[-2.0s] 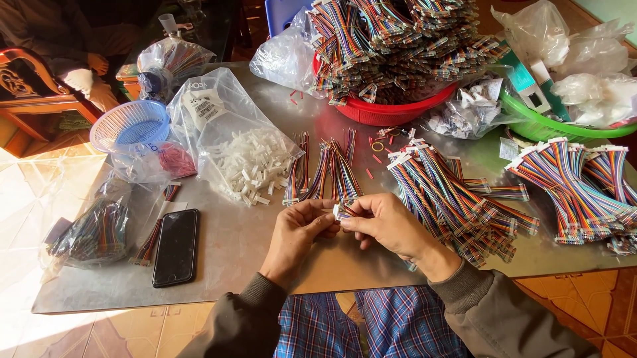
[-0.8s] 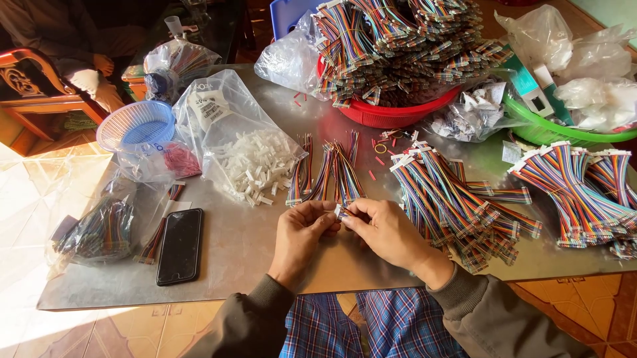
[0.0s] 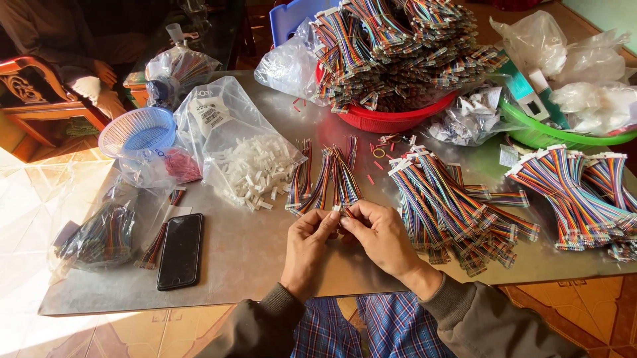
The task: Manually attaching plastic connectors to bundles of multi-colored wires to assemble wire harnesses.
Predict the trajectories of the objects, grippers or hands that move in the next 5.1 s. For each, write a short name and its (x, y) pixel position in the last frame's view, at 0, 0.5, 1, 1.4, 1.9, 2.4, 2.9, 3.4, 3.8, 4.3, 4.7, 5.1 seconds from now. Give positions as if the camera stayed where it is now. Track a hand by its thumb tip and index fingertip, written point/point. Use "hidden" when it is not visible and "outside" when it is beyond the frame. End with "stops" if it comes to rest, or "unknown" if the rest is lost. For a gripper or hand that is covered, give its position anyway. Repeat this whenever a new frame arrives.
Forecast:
multicolored wire harness with white connector: (345, 214) (343, 213) (357, 201) (339, 186) (369, 216) (361, 259) (355, 261) (360, 260) (375, 262) (372, 256) (379, 243) (384, 252)
left hand: (343, 210)/(350, 221) (333, 212)/(333, 228) (364, 240)/(364, 252) (348, 226)/(346, 239) (370, 261)/(365, 272) (344, 218)/(339, 218) (338, 216)/(337, 221) (342, 218)/(340, 222) (347, 219)/(342, 226) (339, 212)/(341, 220) (343, 224)/(340, 220) (333, 214)/(336, 208)
right hand: (338, 218)/(337, 228) (338, 219)/(341, 230) (365, 188)/(350, 189) (341, 221)/(342, 221) (375, 189)/(373, 186) (335, 223)/(340, 228) (333, 228)/(334, 233) (340, 229)/(341, 232) (341, 235)/(348, 238) (340, 221)/(341, 226) (358, 206)/(360, 211) (351, 213)/(351, 217)

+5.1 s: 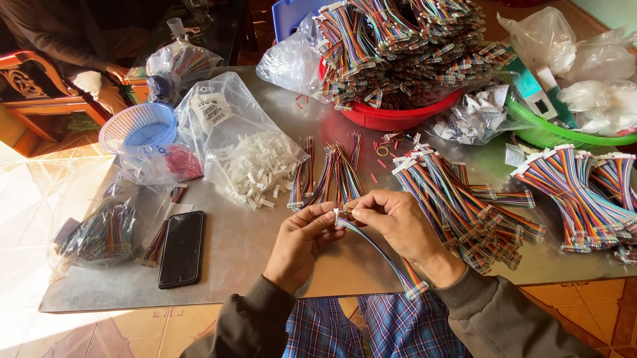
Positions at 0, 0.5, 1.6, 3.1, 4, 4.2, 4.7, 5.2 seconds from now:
multicolored wire harness with white connector: (386, 253) (385, 253) (385, 249) (349, 224) (374, 250) (374, 247) (365, 255) (366, 250)
left hand: (334, 213)/(337, 207) (335, 215)/(339, 209) (339, 221)/(338, 209) (340, 215)/(343, 228) (333, 206)/(340, 221) (324, 202)/(339, 203) (341, 216)/(339, 201) (339, 219)/(337, 204)
right hand: (353, 213)/(353, 217) (351, 217)/(349, 221) (353, 213)/(349, 225) (346, 217)/(351, 228) (339, 222)/(341, 225) (344, 216)/(346, 222) (342, 216)/(342, 227) (343, 213)/(343, 226)

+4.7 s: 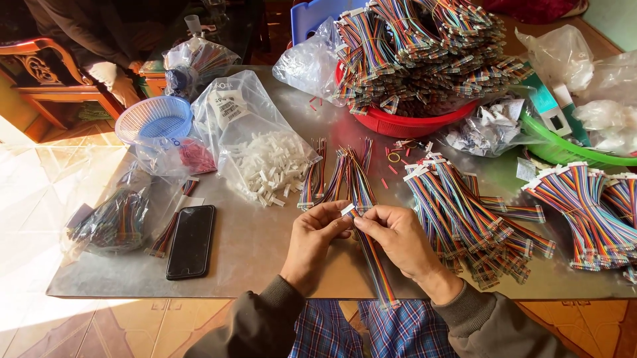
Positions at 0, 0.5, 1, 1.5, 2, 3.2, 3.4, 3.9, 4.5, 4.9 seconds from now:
left hand: (352, 218)/(351, 203) (350, 221)/(348, 206) (342, 210)/(350, 209) (349, 214)/(352, 223) (346, 214)/(349, 225) (349, 223)/(358, 209) (349, 223)/(357, 208) (350, 224)/(358, 209) (350, 215)/(355, 222) (341, 209)/(346, 221)
right hand: (353, 217)/(354, 229) (355, 215)/(354, 228) (354, 224)/(358, 228) (352, 226)/(354, 230) (351, 226)/(351, 231) (358, 221)/(366, 230) (360, 220)/(366, 229) (362, 221)/(367, 230) (357, 229)/(360, 232) (354, 235)/(356, 244)

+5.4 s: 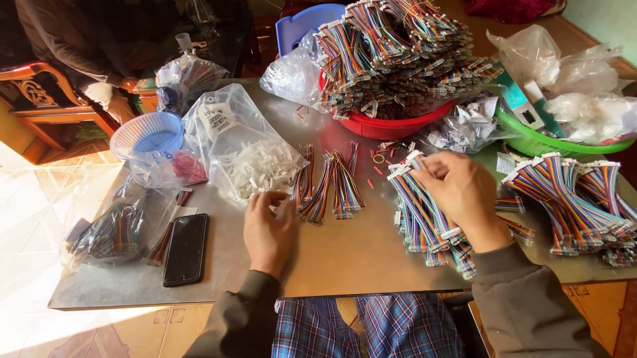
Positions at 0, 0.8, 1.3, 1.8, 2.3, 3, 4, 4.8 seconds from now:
multicolored wire bundle: hidden (348, 187) (337, 199) (346, 202) (357, 202) (367, 248) (364, 257) (373, 243)
left hand: (292, 201)/(283, 197) (308, 225)/(301, 212) (335, 233)/(320, 210) (337, 229)/(321, 208) (351, 240)/(339, 216) (340, 221)/(341, 220) (330, 219)/(329, 230) (267, 210)/(264, 205)
right hand: (418, 175)/(428, 166) (326, 244)/(330, 223) (333, 223)/(335, 229) (337, 219)/(335, 224) (348, 215)/(348, 212) (348, 218)/(352, 222) (324, 228)/(325, 228) (343, 222)/(344, 225)

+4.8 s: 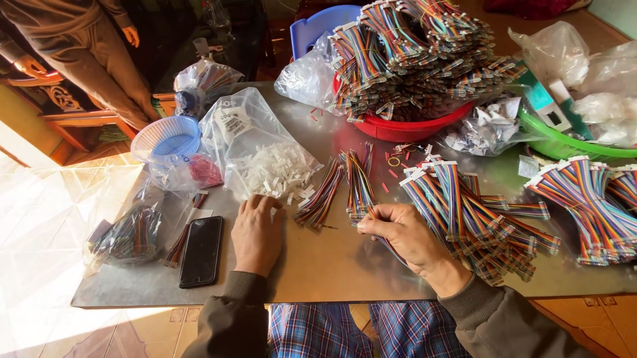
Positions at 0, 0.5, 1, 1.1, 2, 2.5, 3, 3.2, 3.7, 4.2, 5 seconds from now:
multicolored wire bundle: (390, 249) (374, 215) (368, 219) (365, 220) (360, 219) (360, 224) (366, 233) (358, 226) (359, 220) stops
left hand: (282, 213)/(279, 208) (346, 224)/(342, 219) (344, 226)/(348, 221) (352, 226)/(350, 221) (346, 220)/(345, 230) (347, 222)/(348, 231) (345, 220)/(346, 229) (346, 220)/(345, 232) (349, 219)/(351, 229) (343, 221)/(346, 208) (346, 225)/(350, 207)

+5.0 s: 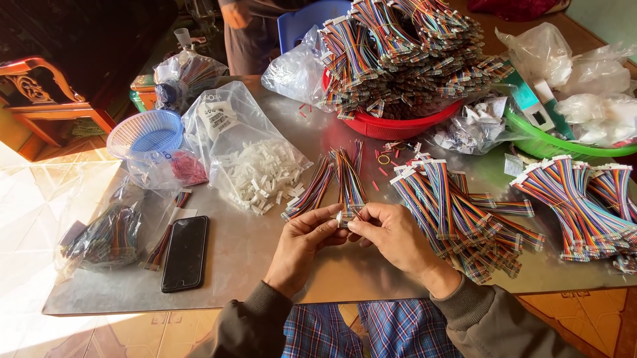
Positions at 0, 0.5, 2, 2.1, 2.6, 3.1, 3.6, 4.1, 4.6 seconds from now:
multicolored wire bundle: (353, 219) (355, 225) (352, 223) (352, 224) (353, 221) (350, 219) (346, 223) (382, 225) (339, 194)
small white plastic connector: (340, 219) (344, 227) (343, 225) (343, 224) (341, 222) (340, 216) (337, 219) (376, 178) (327, 154)
left hand: (337, 223)/(340, 205) (338, 228)/(341, 209) (340, 230)/(344, 213) (339, 230)/(343, 213) (339, 230)/(342, 213) (338, 220)/(340, 236) (333, 223)/(337, 236) (381, 266)/(372, 272) (351, 236)/(347, 245)
right hand: (348, 223)/(350, 232) (350, 227)/(352, 236) (349, 228)/(350, 234) (349, 228)/(350, 234) (350, 229)/(351, 238) (345, 227)/(346, 237) (341, 229)/(343, 241) (380, 190)/(373, 194) (345, 228)/(346, 230)

